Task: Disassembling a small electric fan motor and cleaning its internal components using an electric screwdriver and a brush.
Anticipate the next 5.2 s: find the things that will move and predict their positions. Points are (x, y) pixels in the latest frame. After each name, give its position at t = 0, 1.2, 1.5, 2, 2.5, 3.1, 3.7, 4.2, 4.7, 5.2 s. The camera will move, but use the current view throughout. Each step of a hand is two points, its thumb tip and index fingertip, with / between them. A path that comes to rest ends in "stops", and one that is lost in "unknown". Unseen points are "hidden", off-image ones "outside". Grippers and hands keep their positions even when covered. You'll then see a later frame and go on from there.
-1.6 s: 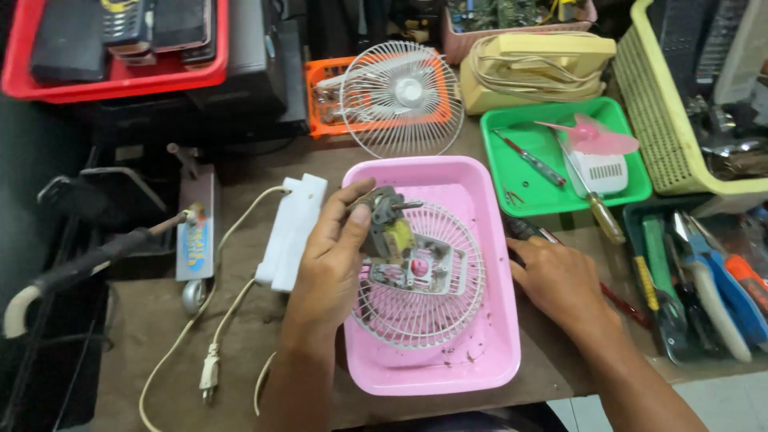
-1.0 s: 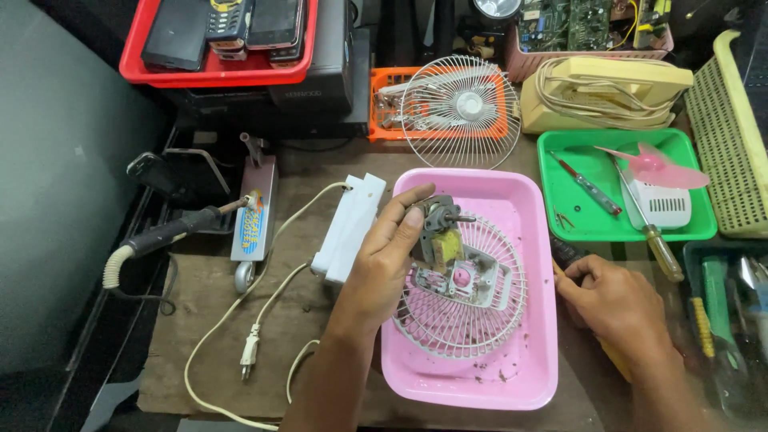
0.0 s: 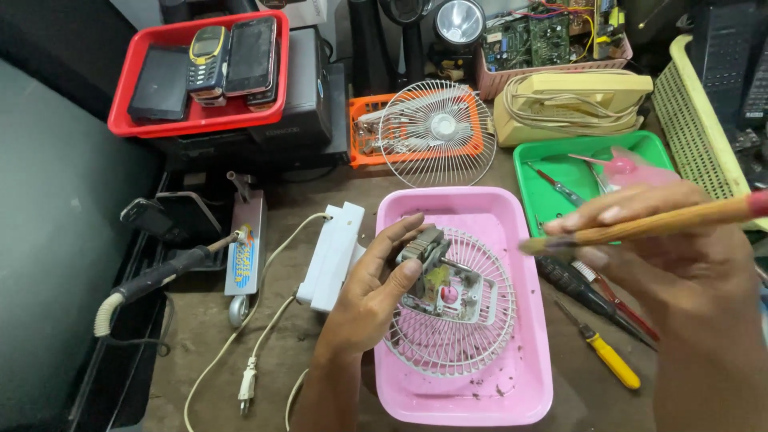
wooden paintbrush with red tip: (648, 226) (537, 187) (532, 207) (509, 197) (522, 201) (516, 321) (515, 302) (537, 310) (506, 342) (528, 326)
left hand: (416, 262)/(421, 218) (426, 267)/(422, 218) (425, 266)/(422, 218) (415, 256)/(420, 214) (414, 254)/(421, 214) (412, 253)/(419, 214) (396, 244)/(412, 210) (392, 243)/(409, 211) (401, 241)/(417, 215) (391, 241)/(408, 209)
right hand: (581, 257)/(601, 217) (497, 228)/(496, 198) (486, 229)/(490, 211) (476, 210)/(484, 210) (486, 212)/(493, 211) (467, 306)/(479, 292) (474, 289)/(476, 285) (484, 296)/(485, 289) (473, 343)/(467, 321) (473, 315)/(473, 301)

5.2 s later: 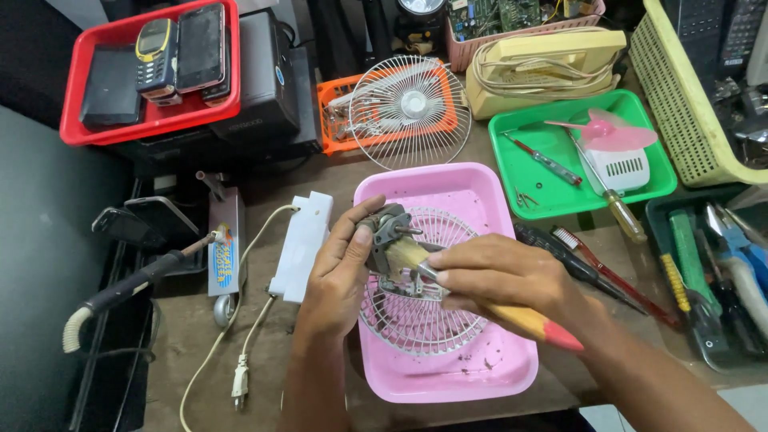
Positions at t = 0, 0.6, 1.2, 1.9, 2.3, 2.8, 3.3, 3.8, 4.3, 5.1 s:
wooden paintbrush with red tip: (492, 304) (496, 246) (498, 213) (493, 313) (489, 320) (439, 349) (499, 283) (514, 241) (475, 161) (456, 164)
left hand: (358, 229)/(375, 194) (356, 228)/(372, 194) (360, 230)/(373, 196) (386, 238)/(381, 200) (385, 237)/(379, 198) (391, 239)/(380, 201) (383, 239)/(373, 196) (389, 250)/(375, 196) (398, 265)/(383, 203) (404, 274)/(388, 207)
right hand: (438, 297)/(436, 283) (458, 245)/(458, 233) (459, 219)/(459, 208) (446, 302)/(444, 286) (444, 309)/(442, 290) (414, 335)/(411, 317) (454, 277)/(452, 263) (454, 242)/(453, 233) (435, 182)/(432, 176) (417, 177)/(419, 184)

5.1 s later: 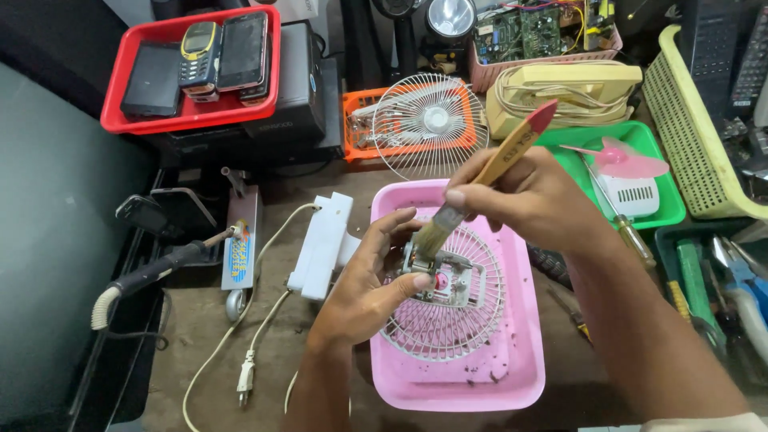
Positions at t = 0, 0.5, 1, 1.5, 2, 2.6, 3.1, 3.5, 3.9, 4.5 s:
small metal fan motor with yellow coil: (421, 258) (420, 256) (408, 247) (406, 246) (406, 243) (411, 251) (418, 246) (421, 244) (413, 243) (414, 240)
wooden paintbrush with red tip: (486, 178) (543, 182) (514, 220) (522, 256) (500, 298) (460, 234) (453, 211) (454, 210) (449, 205) (446, 198)
left hand: (428, 279)/(415, 214) (418, 270)/(411, 209) (373, 232)/(392, 202) (371, 226)/(389, 198) (367, 224)/(385, 200) (390, 223)/(406, 208) (407, 218)/(415, 203) (420, 228)/(413, 195) (412, 281)/(402, 198) (396, 283)/(410, 199)
right hand: (449, 188)/(449, 195) (496, 185)/(489, 191) (493, 215)/(471, 206) (490, 249)/(483, 244) (481, 285)/(475, 275) (430, 231)/(472, 251) (431, 228)/(461, 224) (430, 222)/(458, 227) (427, 223)/(454, 224) (429, 216)/(465, 223)

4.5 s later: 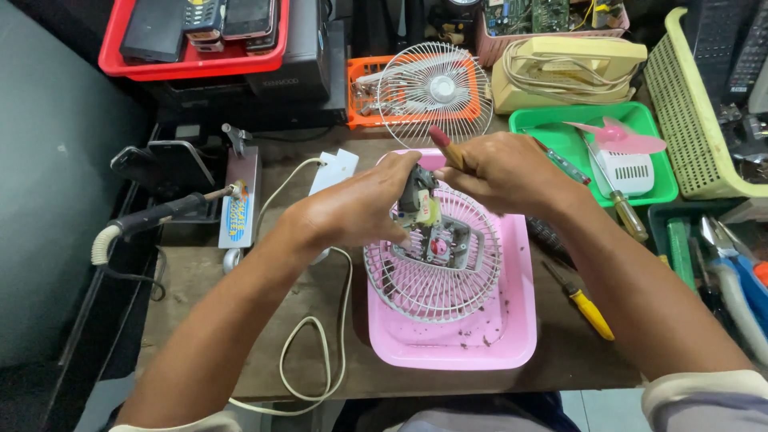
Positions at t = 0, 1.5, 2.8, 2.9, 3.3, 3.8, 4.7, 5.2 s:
wooden paintbrush with red tip: (455, 156) (511, 211) (498, 211) (535, 208) (484, 162) (482, 157) stops
left hand: (401, 240)/(418, 157) (396, 226)/(420, 176) (399, 226)/(412, 179) (398, 226)/(416, 176) (409, 223)/(406, 182) (405, 223)/(400, 188) (406, 224)/(414, 187) (397, 220)/(413, 186)
right hand: (437, 173)/(473, 182) (488, 221)/(480, 199) (477, 215)/(472, 198) (502, 196)/(496, 194) (459, 176)/(483, 174) (456, 174)/(458, 173) (455, 173)/(480, 180) (458, 169)/(500, 179)

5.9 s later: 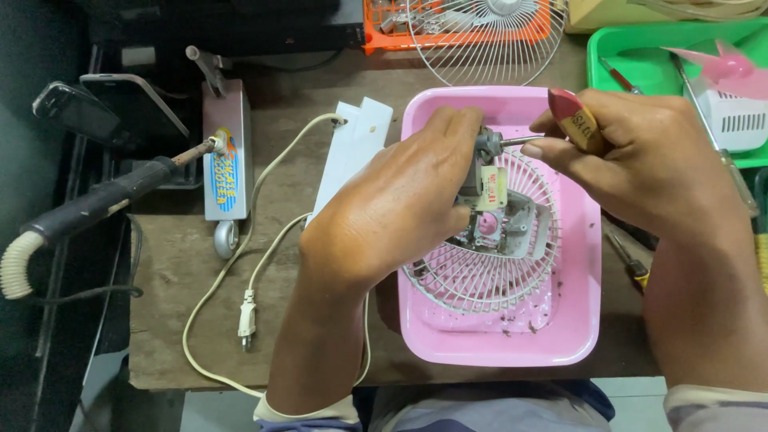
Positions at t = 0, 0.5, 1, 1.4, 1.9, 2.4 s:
wooden paintbrush with red tip: (580, 125) (569, 134) (562, 138) (561, 137) (554, 135) (549, 136)
right hand: (532, 148)/(547, 137) (525, 149)/(559, 152) (524, 151)/(567, 153) (520, 149)/(575, 156) (518, 141)/(582, 161) (514, 146)/(569, 159)

